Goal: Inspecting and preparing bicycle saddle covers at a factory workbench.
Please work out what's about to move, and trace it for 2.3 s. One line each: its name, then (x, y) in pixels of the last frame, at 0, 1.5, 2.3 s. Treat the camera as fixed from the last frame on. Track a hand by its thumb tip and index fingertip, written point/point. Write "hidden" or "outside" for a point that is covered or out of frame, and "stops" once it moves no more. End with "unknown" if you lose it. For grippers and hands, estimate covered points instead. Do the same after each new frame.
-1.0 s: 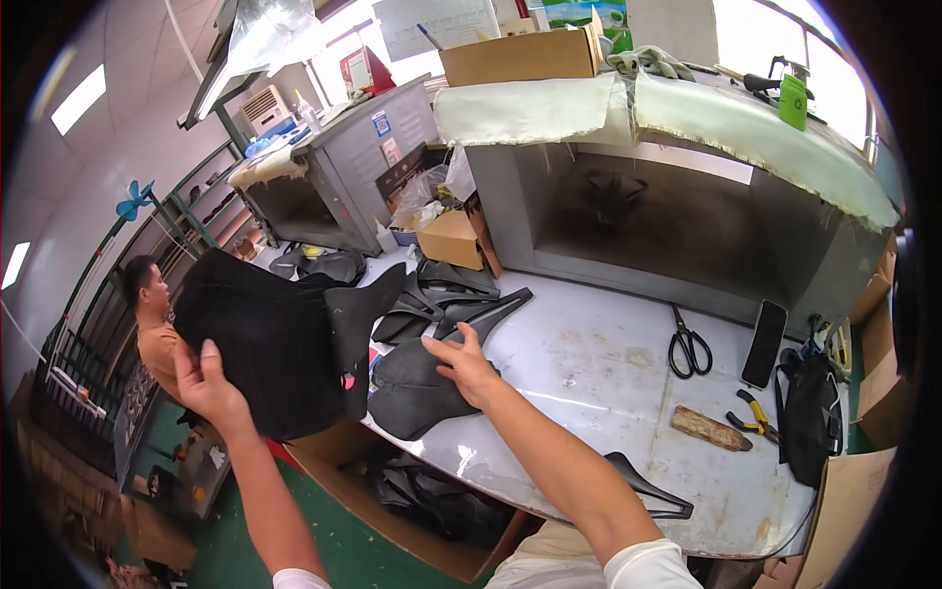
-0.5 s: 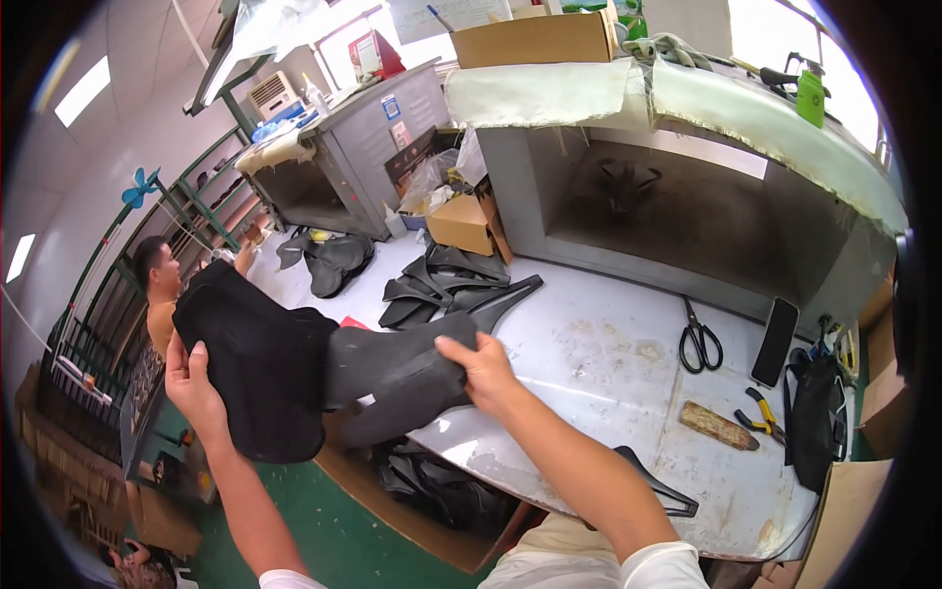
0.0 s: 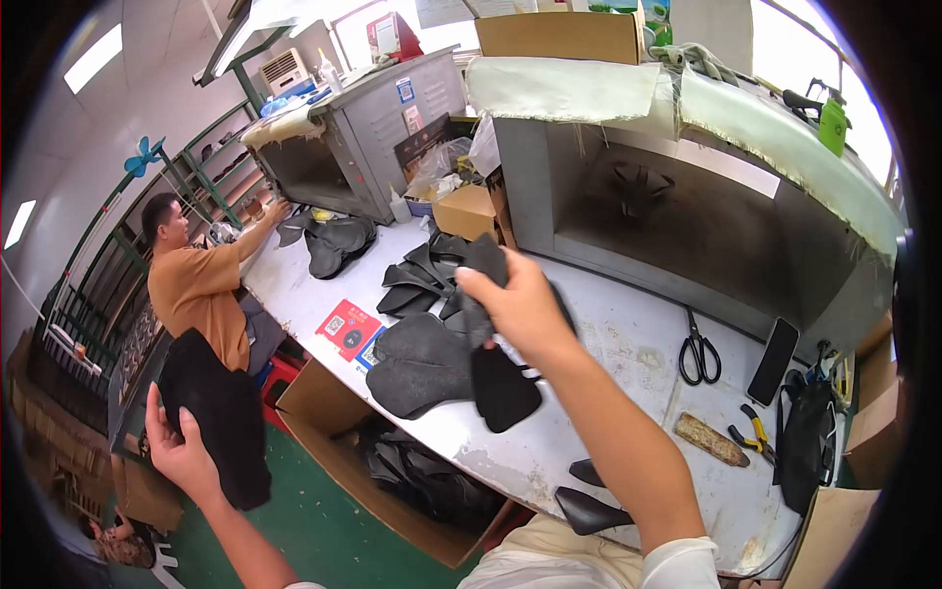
stack of black saddle covers: (215, 417) (467, 371) (467, 371)
dark grey saddle cover: (496, 346) (622, 389) (608, 387)
black split bicycle saddle: (596, 498) (636, 496) (648, 504)
left hand: (177, 412)/(150, 388) (634, 431)/(643, 419) (624, 425)/(628, 421)
right hand: (462, 274)/(465, 277) (673, 521)/(687, 507) (626, 484)/(637, 460)

